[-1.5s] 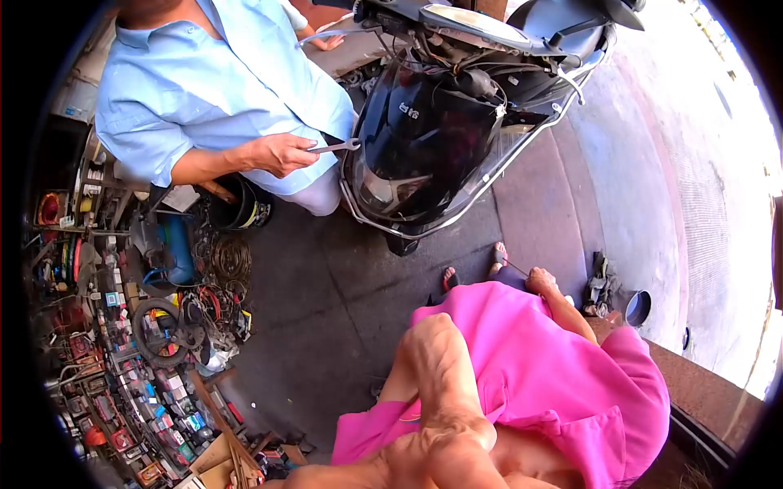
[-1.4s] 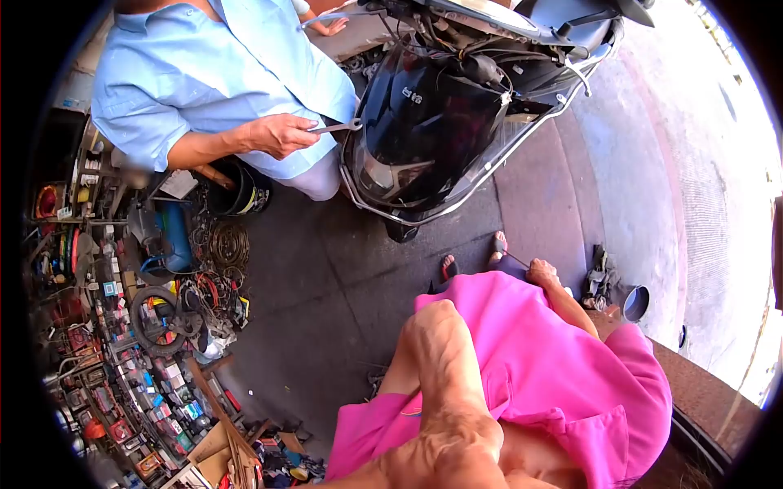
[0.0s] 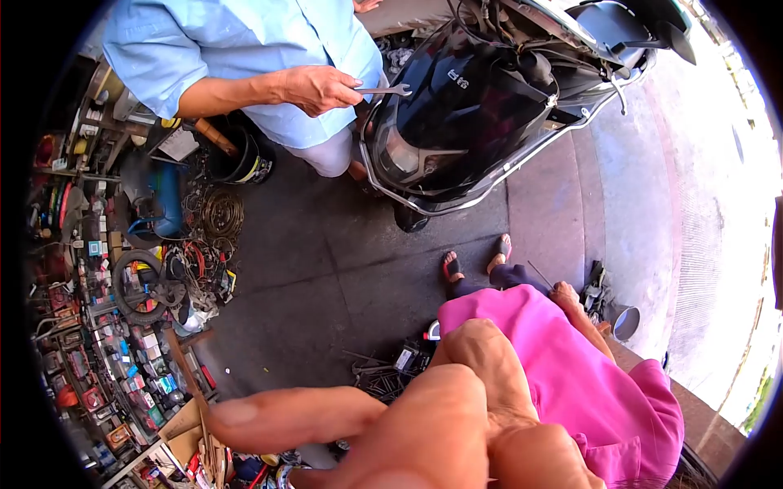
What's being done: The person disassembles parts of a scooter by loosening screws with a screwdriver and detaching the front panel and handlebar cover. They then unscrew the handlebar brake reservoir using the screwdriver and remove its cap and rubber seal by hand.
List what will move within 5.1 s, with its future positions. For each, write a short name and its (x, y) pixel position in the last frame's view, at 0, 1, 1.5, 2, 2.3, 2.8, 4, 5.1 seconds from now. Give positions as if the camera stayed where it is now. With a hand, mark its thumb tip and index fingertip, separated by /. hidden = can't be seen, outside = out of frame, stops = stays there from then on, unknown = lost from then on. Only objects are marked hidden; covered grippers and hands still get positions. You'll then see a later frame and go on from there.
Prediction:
red-handled screwdriver: (547, 284) (544, 280) (527, 221) (522, 166) (449, 159) (431, 172) (466, 46) (478, 45)
left hand: outside/(163, 468) (399, 488)/(477, 191) (550, 222)/(551, 228) (453, 29)/(442, 25) outside outside outside outside
right hand: (551, 291)/(554, 293) (549, 289)/(551, 291) (531, 245)/(522, 234) (521, 199)/(521, 182) (438, 186)/(446, 169) (418, 194)/(427, 178) (458, 62)/(470, 44) (477, 53)/(482, 43)

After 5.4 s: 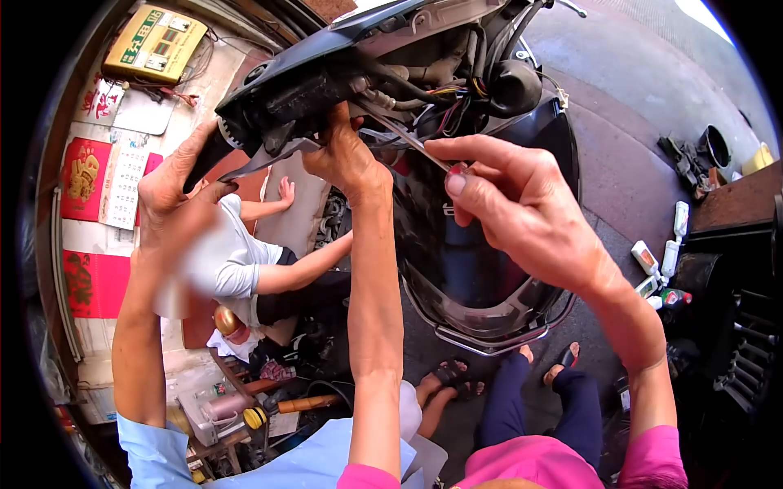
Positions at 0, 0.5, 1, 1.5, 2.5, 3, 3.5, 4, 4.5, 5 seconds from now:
red-handled screwdriver: (426, 153) (436, 174) (421, 170) (419, 172) (400, 193) (423, 190) (405, 180) (442, 175) (439, 183) (425, 183)
left hand: (223, 195)/(200, 122) (328, 102)/(311, 97) (340, 109)/(329, 112) (360, 104)/(358, 102) (354, 102)/(340, 102) (351, 97)/(331, 97) (353, 100)/(332, 104) (358, 101)/(329, 104) (355, 103)/(335, 101) (354, 99)/(330, 95)
right hand: (463, 181)/(441, 160) (440, 180)/(434, 216) (431, 197)/(457, 196) (416, 192)/(443, 193) (411, 229)/(447, 203) (434, 226)/(457, 189) (431, 226)/(449, 177) (456, 211)/(477, 186) (455, 212)/(476, 192) (450, 219)/(470, 197)

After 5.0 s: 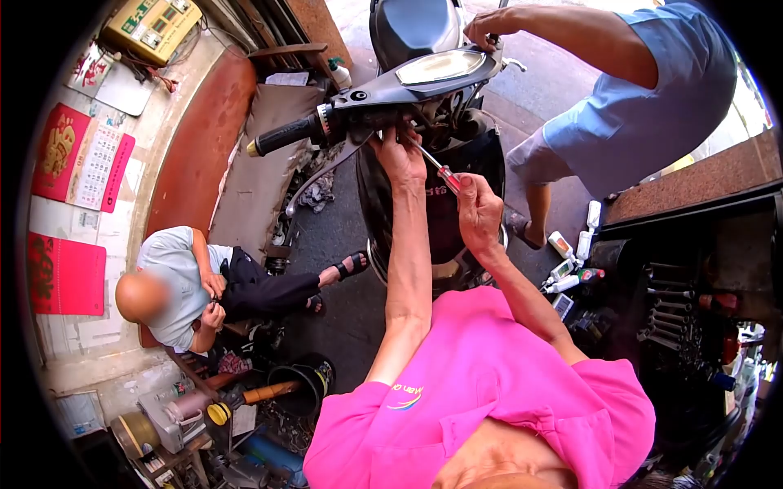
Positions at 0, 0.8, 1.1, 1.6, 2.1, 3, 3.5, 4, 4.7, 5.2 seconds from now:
red-handled screwdriver: (442, 170) (452, 167) (454, 164) (452, 164) (444, 169) (474, 207) (454, 272) (486, 299) (641, 312) (613, 301)
small screw: hidden hidden hidden hidden hidden (401, 170) (401, 244) hidden hidden hidden
left hand: (392, 122)/(374, 115) (393, 123)/(374, 114) (392, 122)/(379, 113) (404, 122)/(398, 116) (401, 124)/(395, 120) (393, 168)/(397, 169) (392, 238)/(397, 239) (414, 239)/(419, 240) (585, 279)/(585, 281) (524, 207)/(523, 203)
right hand: (452, 185)/(459, 177) (460, 179)/(470, 172) (462, 173)/(473, 164) (461, 178)/(470, 167) (456, 176)/(461, 174) (499, 221)/(502, 220) (473, 280)/(475, 288) (501, 313)/(502, 320) (641, 322)/(636, 326) (616, 307)/(612, 311)

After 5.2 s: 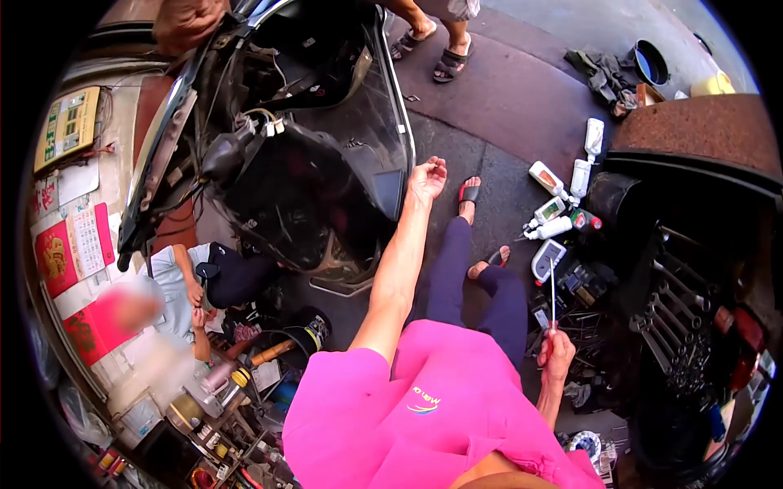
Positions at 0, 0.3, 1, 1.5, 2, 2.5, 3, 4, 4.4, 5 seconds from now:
red-handled screwdriver: (553, 318) (545, 278) (563, 207) (571, 138) (598, 38) outside outside hidden hidden (615, 17)
left hand: (432, 165)/(432, 158) (362, 135)/(364, 133) (445, 147)/(441, 149) (431, 213)/(427, 206) (481, 125)/(473, 136) outside/(566, 2) (519, 68)/(516, 79) outside (525, 28)/(525, 37) (533, 69)/(533, 81)
right hand: (554, 330)/(547, 333) (547, 288)/(541, 293) (565, 214)/(560, 230) (573, 154)/(570, 174) (603, 44)/(604, 56) outside outside (630, 20)/(630, 24) (628, 41)/(632, 46) (621, 23)/(631, 33)

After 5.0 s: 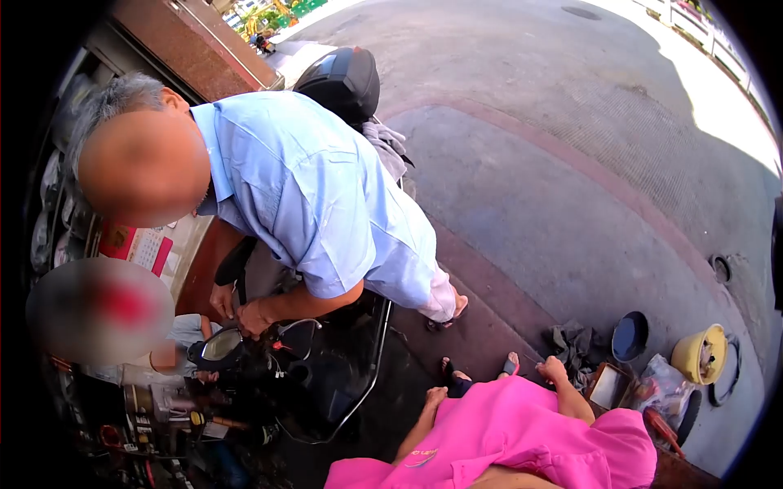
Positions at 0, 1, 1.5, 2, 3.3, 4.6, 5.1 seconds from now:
red-handled screwdriver: (540, 357) (546, 375) (549, 384) (547, 383) hidden (551, 389) (551, 376)
left hand: (445, 387)/(445, 391) (496, 329)/(494, 339) (476, 325)/(487, 329) (451, 360)/(452, 361) (496, 333)/(491, 331) (493, 224)/(486, 222) (444, 296)/(440, 295)
right hand: (539, 365)/(546, 372) (545, 407)/(549, 406) (548, 387)/(551, 391) (547, 386)/(555, 391) (554, 412)/(555, 411) (551, 392)/(559, 398) (551, 377)/(559, 384)

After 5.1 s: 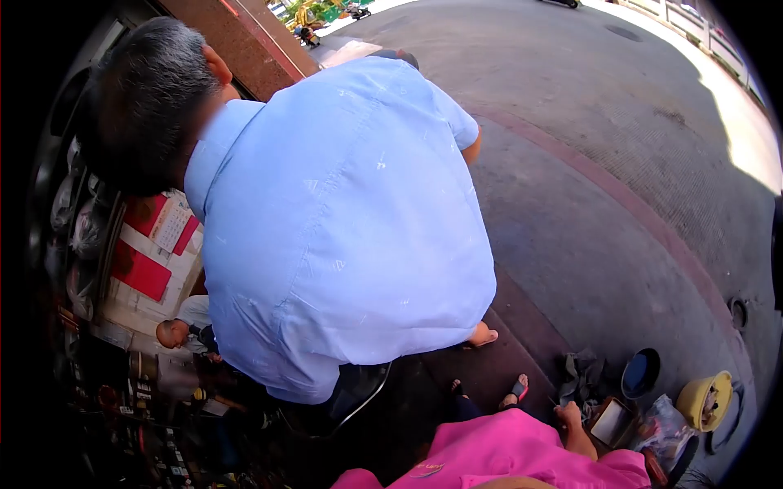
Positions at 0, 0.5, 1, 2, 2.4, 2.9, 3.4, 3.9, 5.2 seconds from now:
red-handled screwdriver: (557, 406) (547, 376) (443, 403) (372, 394) hidden hidden hidden hidden hidden
left hand: (463, 313)/(459, 311) (430, 456)/(430, 458) (415, 476)/(420, 477) (368, 464)/(376, 464) (335, 466)/(340, 468) (310, 446)/(313, 446) (327, 450)/(330, 454) (324, 459)/(326, 459) (304, 469)/(306, 469)
right hand: (556, 406)/(563, 415) (540, 386)/(547, 389) (446, 404)/(458, 406) (373, 398)/(382, 391) (353, 425)/(359, 427) (350, 447)/(363, 449) (394, 466)/(406, 465) (389, 470)/(402, 473) (338, 471)/(347, 475)

